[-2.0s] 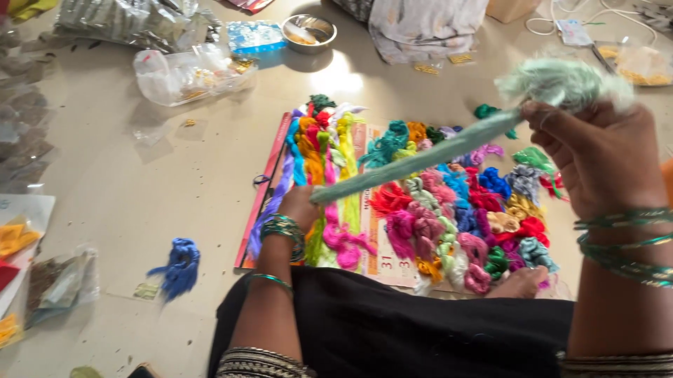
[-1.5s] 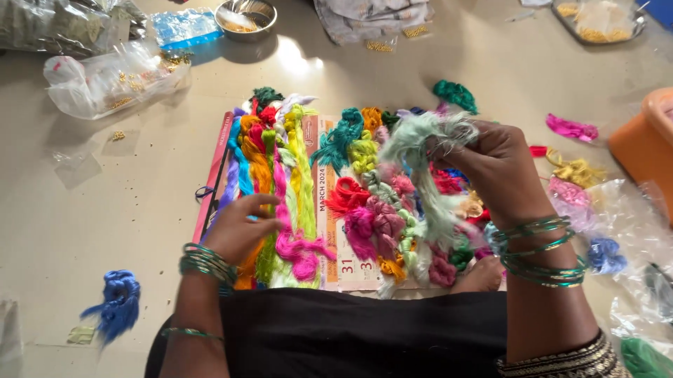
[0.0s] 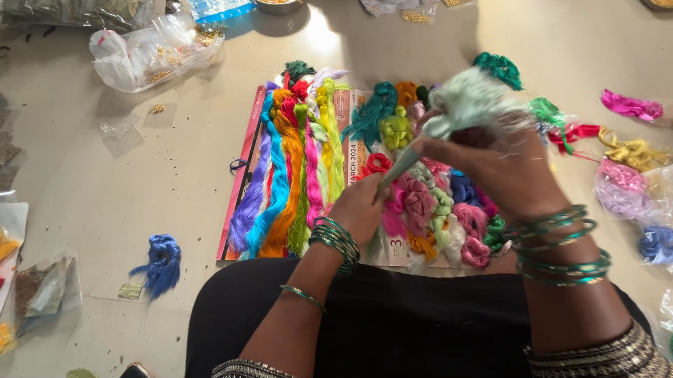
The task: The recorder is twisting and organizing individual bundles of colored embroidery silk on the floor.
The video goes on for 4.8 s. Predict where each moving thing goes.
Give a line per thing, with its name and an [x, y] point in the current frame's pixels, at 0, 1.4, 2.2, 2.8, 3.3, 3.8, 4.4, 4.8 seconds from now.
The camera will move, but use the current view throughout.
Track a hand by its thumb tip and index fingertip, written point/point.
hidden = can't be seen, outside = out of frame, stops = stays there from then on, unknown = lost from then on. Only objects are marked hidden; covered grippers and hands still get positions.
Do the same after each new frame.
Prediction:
pale mint green silk thread bundle: [452, 121] [504, 107] [503, 124] [499, 154] [532, 163] [535, 162] [522, 164] [538, 142]
left hand: [389, 186]/[388, 184] [430, 179]/[422, 168] [394, 231]/[393, 227] [394, 272]/[387, 255] [389, 210]/[400, 178] [296, 232]/[292, 185] [243, 201]/[225, 159] [550, 203]/[535, 151]
right hand: [424, 147]/[428, 117] [491, 128]/[511, 104] [534, 136]/[555, 107] [541, 166]/[532, 133] [527, 164]/[525, 136] [532, 156]/[530, 131] [511, 164]/[514, 132] [534, 173]/[526, 139]

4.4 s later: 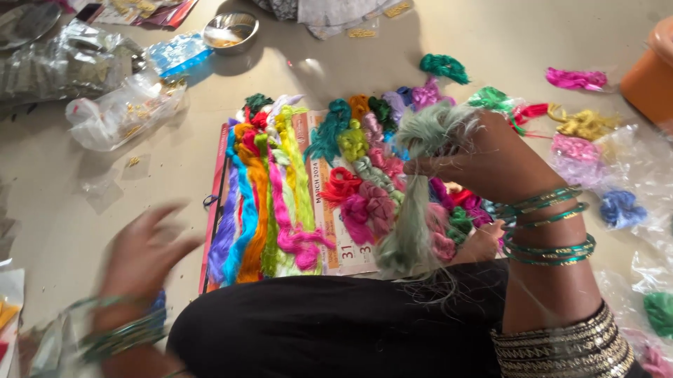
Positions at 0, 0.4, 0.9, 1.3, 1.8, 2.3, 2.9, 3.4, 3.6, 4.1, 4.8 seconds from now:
pale mint green silk thread bundle: [423, 166] [430, 144] [416, 138] [442, 143] [480, 140] [506, 134] [481, 125] [484, 117] [502, 95] [532, 116] [460, 139]
left hand: [200, 240]/[182, 205] [453, 196]/[436, 151] [401, 189]/[402, 188] [397, 243]/[398, 222] [412, 269]/[408, 265] [382, 250]/[389, 222] [464, 171]/[477, 164] [458, 233]/[474, 248] [448, 240]/[464, 249] [405, 247]/[413, 253] [398, 276]/[400, 257]
right hand: [412, 167]/[411, 138] [427, 173]/[419, 144] [406, 161]/[402, 142] [426, 155]/[422, 135] [462, 157]/[459, 136] [485, 143]/[494, 117] [459, 147]/[460, 119] [460, 130]/[467, 103] [478, 103]/[492, 74] [566, 77]/[568, 76] [474, 130]/[466, 126]

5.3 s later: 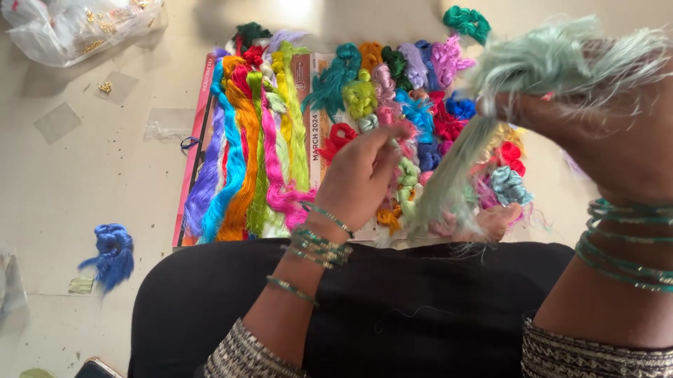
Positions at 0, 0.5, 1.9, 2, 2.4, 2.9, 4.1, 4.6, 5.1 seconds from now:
pale mint green silk thread bundle: [500, 100] [466, 103] [568, 16] [561, 36] [569, 92] [447, 146] [406, 126] [589, 192] [577, 238]
left hand: [402, 153]/[405, 137] [430, 156]/[422, 154] [414, 174]/[416, 157] [412, 181]/[415, 164] [380, 184]/[381, 185] [488, 170]/[477, 141] [422, 148]/[436, 108] [571, 228]/[620, 206] [573, 210]/[590, 211]
right hand: [583, 78]/[522, 78] [436, 132]/[449, 98] outside [583, 37]/[554, 18] [613, 44]/[610, 32] [437, 137]/[435, 128] [439, 210]/[425, 212] outside outside

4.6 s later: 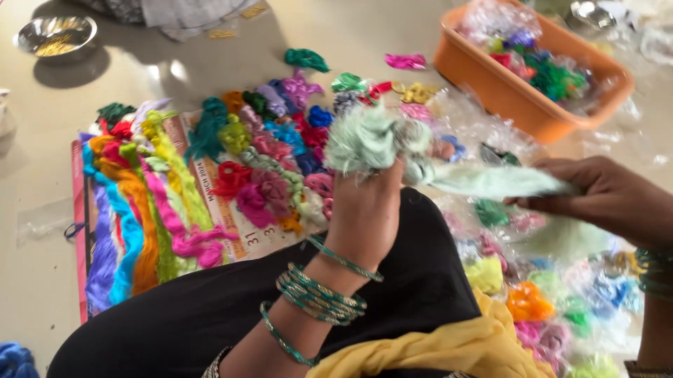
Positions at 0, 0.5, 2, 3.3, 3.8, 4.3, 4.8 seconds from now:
pale mint green silk thread bundle: [410, 158] [404, 187] [395, 198] [416, 210] [381, 204] [410, 199] [388, 204]
left hand: [393, 180]/[405, 156] [393, 168]/[407, 168] [414, 184]/[434, 186] [426, 198]/[441, 195] [400, 183]/[413, 178] [388, 180]/[394, 171] [383, 184]/[398, 180]
right hand: [520, 202]/[505, 200] [547, 191]/[537, 174] [448, 235]/[442, 210] [504, 228]/[486, 227] [516, 244]/[502, 235] [497, 202]/[484, 188] [473, 218]/[458, 208]

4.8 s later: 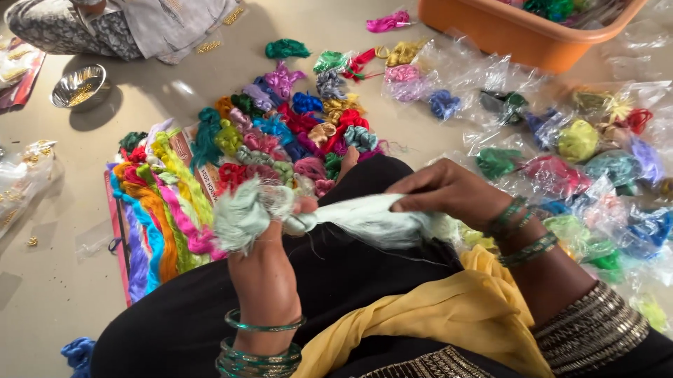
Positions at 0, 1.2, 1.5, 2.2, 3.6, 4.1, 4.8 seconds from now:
pale mint green silk thread bundle: [300, 218] [263, 214] [257, 219] [277, 218] [296, 229] [276, 224] [274, 227]
left hand: [274, 206]/[291, 197] [228, 194]/[236, 189] [229, 203]/[230, 194] [253, 206]/[268, 198] [268, 217]/[282, 208] [247, 208]/[259, 207] [244, 216]/[250, 207]
right hand: [400, 209]/[387, 201] [440, 186]/[437, 161] [306, 251]/[298, 203] [462, 212]/[436, 185] [459, 219]/[445, 212] [464, 180]/[461, 168] [439, 212]/[425, 186]

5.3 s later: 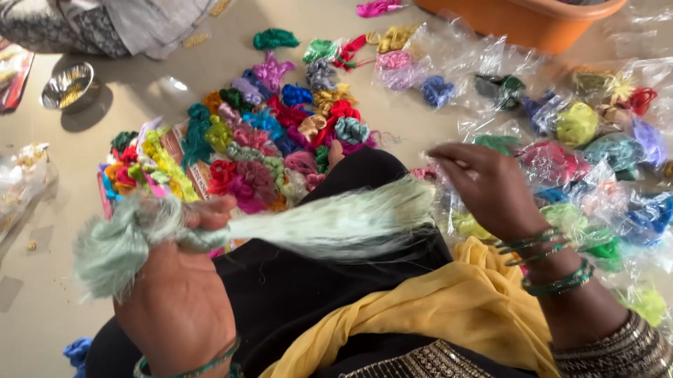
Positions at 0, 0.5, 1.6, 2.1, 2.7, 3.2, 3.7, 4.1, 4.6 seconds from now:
pale mint green silk thread bundle: [216, 233] [216, 238] [246, 242] [244, 242] [269, 239] [289, 236] [301, 238] [296, 236] [307, 236]
left hand: [157, 214]/[177, 211] [166, 230]/[185, 213] [199, 224]/[217, 213] [207, 234]/[228, 236] [220, 239]/[246, 236] [254, 232]/[267, 218] [263, 237]/[279, 225] [258, 237]/[271, 218] [276, 238]/[298, 225]
right hand: [439, 164]/[433, 153] [316, 228]/[297, 223] [475, 202]/[459, 199] [354, 224]/[336, 220] [428, 205]/[418, 201] [445, 186]/[435, 187] [429, 189]/[429, 185] [429, 193]/[423, 188] [429, 195]/[429, 189]

